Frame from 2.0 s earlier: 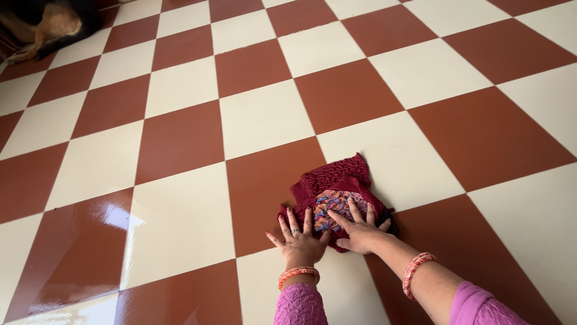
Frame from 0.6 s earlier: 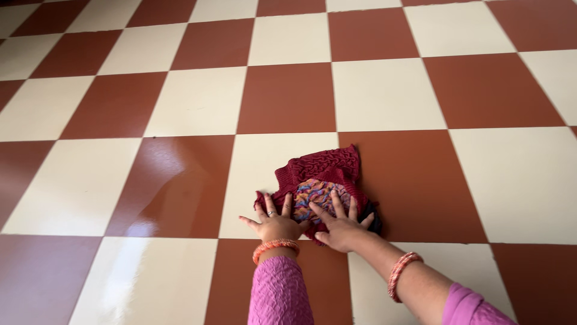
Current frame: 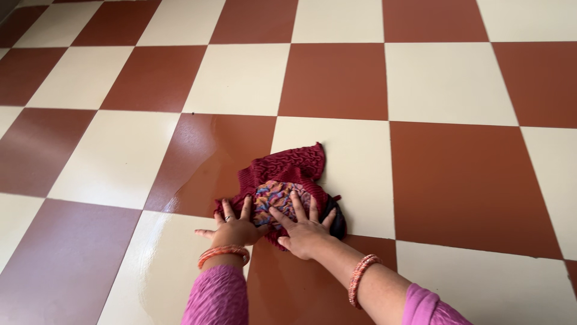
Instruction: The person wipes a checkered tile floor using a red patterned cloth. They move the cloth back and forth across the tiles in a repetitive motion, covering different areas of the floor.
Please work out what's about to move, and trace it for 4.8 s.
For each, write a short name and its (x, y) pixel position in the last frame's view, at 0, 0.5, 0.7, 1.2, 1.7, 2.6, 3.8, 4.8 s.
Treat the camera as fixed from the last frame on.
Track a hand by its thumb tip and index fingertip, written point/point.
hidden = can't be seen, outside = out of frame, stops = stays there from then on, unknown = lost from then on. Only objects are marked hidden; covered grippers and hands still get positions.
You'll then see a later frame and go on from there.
red patterned knitted cloth: (281, 191) (264, 203) (264, 208) (313, 191) (376, 182) (436, 173) (455, 180) (483, 184)
left hand: (273, 227)/(249, 199) (264, 251)/(238, 222) (264, 262)/(243, 227) (314, 233)/(293, 204) (374, 230)/(347, 188) (431, 208)/(406, 170) (449, 214)/(425, 174) (476, 222)/(452, 181)
right hand: (279, 240)/(272, 209) (271, 256)/(258, 229) (275, 260)/(262, 231) (326, 242)/(316, 210) (382, 234)/(376, 200) (433, 224)/(436, 190) (447, 229)/(452, 196) (473, 239)/(481, 205)

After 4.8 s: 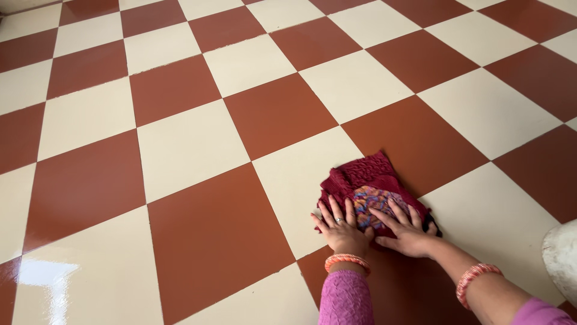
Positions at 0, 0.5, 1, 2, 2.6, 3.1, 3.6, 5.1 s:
red patterned knitted cloth: (370, 195) (379, 194) (363, 200) (414, 196) (429, 194) (389, 193) (349, 198) (217, 254)
left hand: (373, 228)/(347, 199) (383, 227)/(356, 196) (364, 228)/(340, 200) (408, 223)/(389, 193) (412, 220)/(398, 192) (375, 221)/(359, 194) (336, 228)/(318, 203) (214, 301)/(186, 276)
right hand: (376, 244)/(374, 212) (385, 240)/(381, 209) (366, 242)/(365, 212) (407, 235)/(415, 207) (409, 233)/(422, 203) (373, 234)/(382, 203) (339, 243)/(340, 211) (225, 314)/(213, 280)

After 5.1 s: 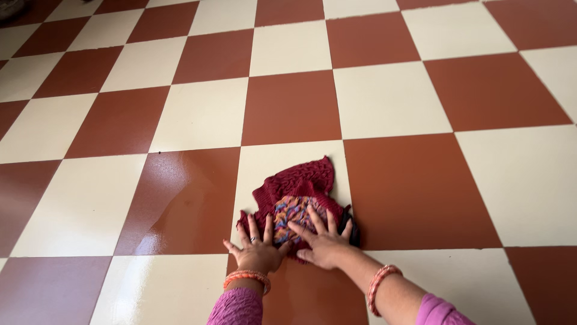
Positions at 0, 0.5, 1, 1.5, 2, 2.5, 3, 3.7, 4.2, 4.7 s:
red patterned knitted cloth: (297, 204) (300, 206) (350, 198) (390, 183) (411, 184) (444, 192) (413, 194) (306, 208) (301, 216) (332, 207)
left hand: (290, 243)/(269, 216) (305, 245)/(278, 219) (351, 234)/(325, 206) (391, 220)/(364, 188) (409, 221)/(382, 187) (440, 231)/(414, 194) (398, 229)/(380, 195) (297, 244)/(275, 218) (304, 254)/(277, 233) (336, 244)/(309, 220)
right hand: (298, 255)/(290, 225) (310, 256)/(300, 226) (356, 248)/(348, 216) (393, 235)/(388, 201) (410, 235)/(409, 202) (442, 246)/(445, 210) (398, 243)/(402, 207) (300, 257)/(294, 224) (311, 268)/(297, 234) (345, 257)/(333, 225)

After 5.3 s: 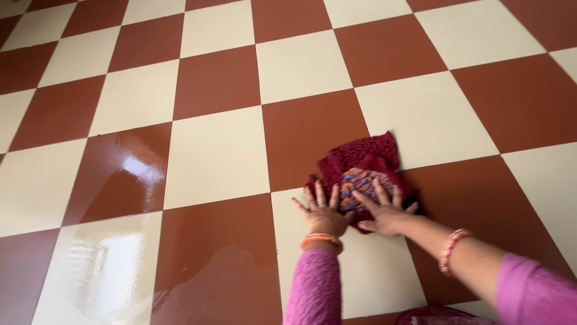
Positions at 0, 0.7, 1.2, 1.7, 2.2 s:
red patterned knitted cloth: (361, 178) (344, 174) (323, 180) (272, 209) (295, 204)
left hand: (354, 213)/(335, 185) (337, 206)/(317, 178) (316, 212)/(294, 186) (277, 249)/(246, 225) (308, 246)/(273, 218)
right hand: (359, 227)/(356, 193) (341, 220)/(336, 190) (320, 226)/(314, 196) (284, 261)/(268, 234) (314, 250)/(299, 224)

